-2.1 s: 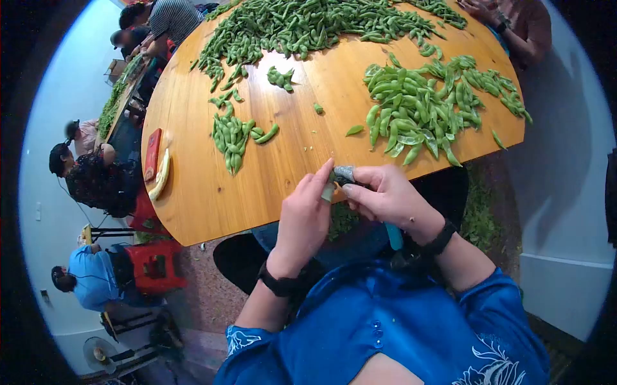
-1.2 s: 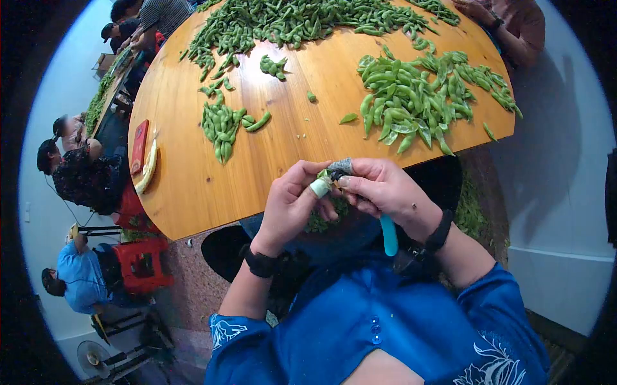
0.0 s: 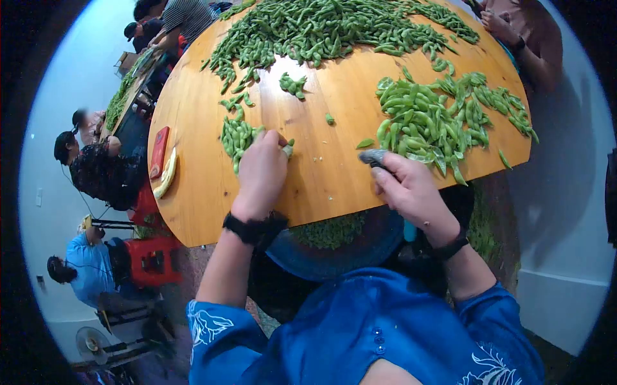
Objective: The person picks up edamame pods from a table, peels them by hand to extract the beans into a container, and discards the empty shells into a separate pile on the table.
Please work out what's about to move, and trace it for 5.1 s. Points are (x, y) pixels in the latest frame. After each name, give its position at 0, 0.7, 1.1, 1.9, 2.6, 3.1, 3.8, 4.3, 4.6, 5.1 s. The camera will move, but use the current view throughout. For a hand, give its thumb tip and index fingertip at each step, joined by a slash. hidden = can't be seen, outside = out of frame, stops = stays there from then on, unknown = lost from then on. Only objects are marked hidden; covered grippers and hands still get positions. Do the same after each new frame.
small knife with teal handle: (410, 230) (392, 265) (392, 271) (396, 272) (378, 267) (376, 260) (363, 228) (364, 229) (377, 270) (349, 246)
green edamame pod: (288, 145) (338, 202) (340, 211) (340, 223) (330, 215) (331, 215) (333, 229) (338, 232) (337, 226) (337, 225)
left hand: (283, 149)/(279, 142) (335, 217)/(336, 190) (341, 221)/(340, 197) (332, 226)/(344, 207) (300, 204)/(311, 200) (325, 214)/(333, 199) (323, 226)/(340, 225) (332, 229)/(340, 229) (328, 231)/(338, 222) (331, 242)/(335, 237)
right hand: (376, 174)/(366, 163) (352, 211)/(344, 218) (355, 217)/(348, 223) (355, 228)/(341, 218) (342, 224)/(337, 219) (344, 223)/(347, 224) (347, 240)/(354, 233) (348, 239)/(356, 231) (347, 232)/(351, 232) (345, 251)/(350, 243)

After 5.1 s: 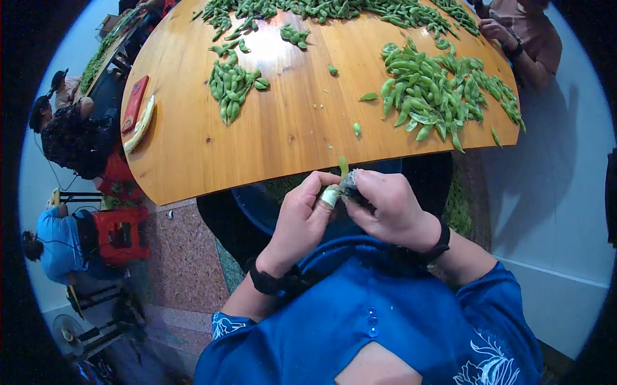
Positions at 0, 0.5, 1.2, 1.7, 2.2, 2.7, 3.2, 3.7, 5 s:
small knife with teal handle: (357, 195) (426, 127) (442, 102) (438, 183) (408, 198) (413, 212) (400, 215) (405, 216) (418, 194)
green edamame pod: (343, 172) (414, 119) hidden hidden hidden hidden hidden hidden hidden
green edamame pod: hidden hidden hidden hidden (342, 123) (352, 140) (347, 147) (341, 150) (370, 123)
left hand: (334, 192)/(337, 187) (326, 203)/(327, 194) (346, 185)/(352, 174) (239, 84)/(231, 83) (338, 145)/(339, 114) (344, 154)/(349, 128) (342, 156)/(348, 134) (329, 149)/(348, 139) (317, 162)/(330, 149)
right hand: (351, 202)/(358, 192) (415, 126)/(418, 120) (428, 105)/(433, 87) (419, 124)/(412, 108) (364, 139)/(359, 148) (371, 155)/(367, 166) (364, 157)/(351, 155) (363, 159)/(344, 140) (397, 130)/(383, 112)

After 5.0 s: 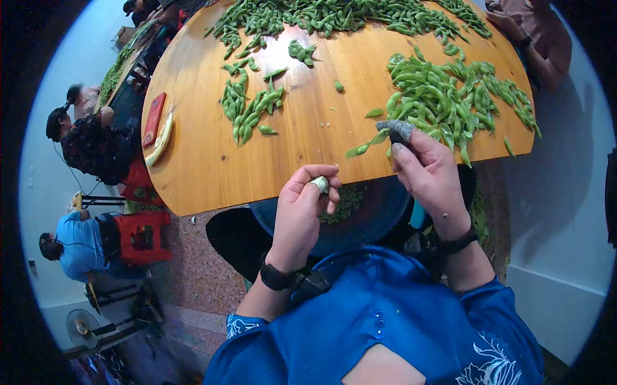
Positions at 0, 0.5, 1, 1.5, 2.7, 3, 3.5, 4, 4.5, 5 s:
small knife with teal handle: (417, 214) (399, 235) (437, 194) (422, 219) (396, 244) (399, 246) (399, 253) (392, 255) (444, 195) (413, 136)
green edamame pod: (369, 143) (346, 169) (414, 118) hidden hidden hidden hidden hidden hidden hidden
green edamame pod: (268, 130) (268, 130) (268, 130) hidden (335, 179) (336, 184) (339, 188) (335, 191) (411, 121) hidden
left hand: (321, 182)/(334, 169) (335, 181)/(338, 174) (339, 217)/(345, 203) (258, 146)/(265, 132) (329, 193)/(337, 159) (337, 196)/(342, 167) (335, 196)/(347, 173) (329, 195)/(331, 182) (323, 188)/(324, 180) (257, 103)/(258, 93)
right hand: (397, 150)/(383, 132) (366, 179)/(352, 166) (430, 126)/(420, 116) (401, 156)/(391, 138) (353, 193)/(355, 208) (355, 197)/(354, 210) (359, 199)/(353, 207) (352, 202)/(341, 193) (425, 125)/(422, 118) (410, 139)/(402, 124)

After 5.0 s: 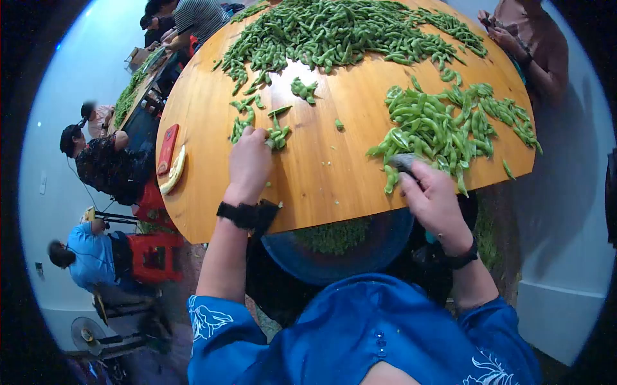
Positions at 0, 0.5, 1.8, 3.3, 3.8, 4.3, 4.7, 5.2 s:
small knife with teal handle: (406, 173) (401, 261) (392, 285) (384, 289) (434, 218) (436, 223) (425, 225) (392, 268)
green edamame pod: hidden (347, 198) (342, 229) (337, 239) (421, 154) (410, 148) hidden hidden
left hand: (263, 143)/(264, 132) (345, 210)/(345, 184) (335, 232)/(344, 214) (332, 241)/(343, 237) (255, 235)/(250, 219) (248, 176)/(246, 169) (267, 178)/(270, 163) (328, 216)/(331, 199)
right hand: (403, 177)/(396, 162) (360, 211)/(348, 210) (356, 238)/(348, 232) (351, 245)/(342, 234) (431, 153)/(424, 145) (426, 163)/(418, 154) (406, 170)/(399, 159) (349, 223)/(345, 228)

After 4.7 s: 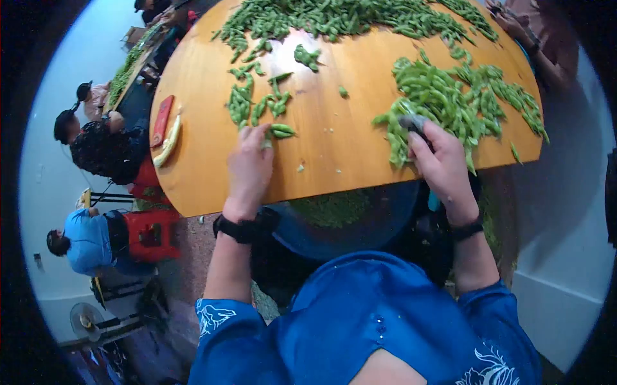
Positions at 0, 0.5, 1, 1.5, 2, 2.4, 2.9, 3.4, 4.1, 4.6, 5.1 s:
small knife with teal handle: (433, 200) (398, 243) (394, 257) (363, 219) (363, 219) (371, 217) (379, 198) (423, 157) (397, 249) (397, 260) (403, 259)
green edamame pod: hidden (331, 180) (342, 197) (343, 200) (337, 205) (341, 206) (356, 185) hidden hidden hidden hidden
green edamame pod: (282, 128) (282, 128) (282, 128) (282, 128) (282, 128) (282, 128) (282, 128) (302, 135) (343, 175) (347, 194) (351, 200)
left hand: (265, 145)/(268, 129) (330, 184)/(334, 166) (338, 200)/(346, 186) (340, 205)/(344, 180) (336, 208)/(343, 184) (346, 210)/(344, 188) (333, 220)/(345, 199) (291, 146)/(289, 131) (340, 194)/(342, 167) (344, 208)/(345, 185) (343, 207)/(355, 186)
right hand: (415, 140)/(407, 128) (354, 193)/(348, 198) (357, 205)/(348, 211) (354, 219)/(350, 209) (353, 218)/(346, 206) (356, 217)/(351, 202) (368, 202)/(361, 187) (420, 153)/(418, 141) (356, 193)/(345, 197) (363, 205)/(346, 201) (362, 209)/(352, 212)

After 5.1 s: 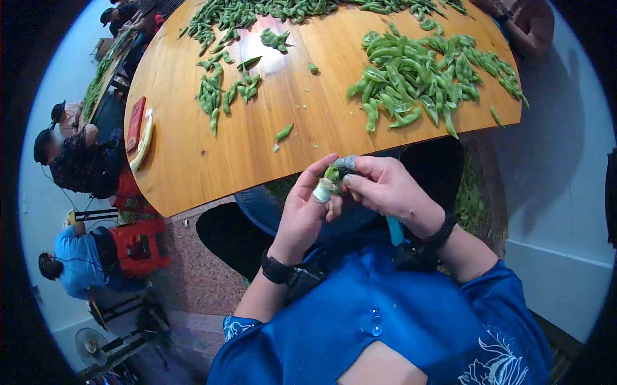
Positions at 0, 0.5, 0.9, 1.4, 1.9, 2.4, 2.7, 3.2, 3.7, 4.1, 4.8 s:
small knife with teal handle: (394, 229) (384, 240) (391, 219) (416, 193) (351, 166) (393, 226) (394, 229) (396, 231) (394, 231) (353, 190) (434, 166)
green edamame pod: (332, 174) (323, 180) (341, 152) hidden hidden hidden hidden hidden hidden hidden hidden
short green edamame pod: (283, 133) (283, 133) (283, 133) (285, 125) (322, 155) (322, 164) (326, 170) (334, 175) (335, 175) (324, 182) (399, 121)
left hand: (324, 181)/(334, 159) (319, 185)/(331, 170) (323, 197)/(333, 181) (279, 133)/(278, 123) (326, 161)/(323, 143) (320, 172)/(323, 153) (320, 182)/(325, 163) (327, 180)/(331, 165) (326, 182)/(332, 168) (322, 184)/(327, 171) (254, 85)/(254, 78)
right hand: (344, 181)/(334, 185) (343, 185)/(328, 179) (359, 158)/(344, 146) (389, 131)/(380, 114) (338, 167)/(330, 156) (341, 178)/(333, 185) (344, 182)/(337, 194) (350, 181)/(340, 187) (347, 184)/(334, 182) (343, 194)/(331, 182) (408, 102)/(407, 99)

